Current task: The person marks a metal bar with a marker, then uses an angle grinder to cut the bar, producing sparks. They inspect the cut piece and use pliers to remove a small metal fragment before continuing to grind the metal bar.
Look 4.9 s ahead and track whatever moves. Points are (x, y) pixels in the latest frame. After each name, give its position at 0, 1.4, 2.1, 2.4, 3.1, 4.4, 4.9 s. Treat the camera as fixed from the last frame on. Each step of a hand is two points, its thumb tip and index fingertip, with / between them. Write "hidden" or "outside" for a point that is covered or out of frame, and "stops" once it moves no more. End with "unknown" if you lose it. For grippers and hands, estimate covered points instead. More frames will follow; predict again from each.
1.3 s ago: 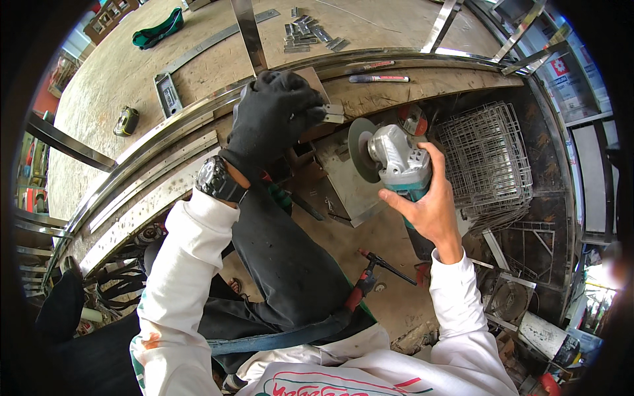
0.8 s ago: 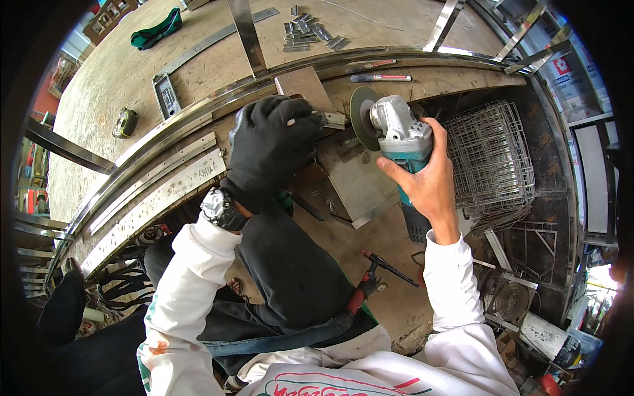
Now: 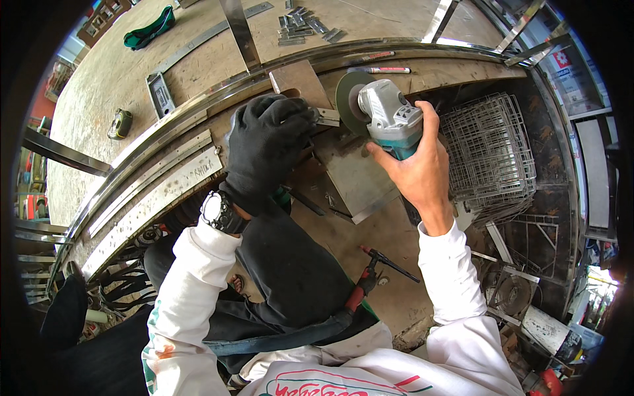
teal and silver angle grinder: (398, 135) (420, 169) (412, 170) (414, 170) (424, 175) (479, 126) (425, 134)
small metal bar piece: (327, 117) hidden (298, 110) (293, 93) (312, 118) hidden hidden
left hand: (304, 143)/(310, 117) (331, 129)/(337, 98) (289, 102)/(282, 89) (276, 100)/(281, 86) (297, 143)/(303, 129) (443, 187)/(430, 142) (334, 231)/(315, 163)
right hand: (373, 147)/(417, 101) (396, 179)/(436, 145) (388, 178)/(429, 141) (389, 183)/(430, 141) (398, 192)/(438, 149) (461, 124)/(460, 107) (405, 141)/(418, 140)

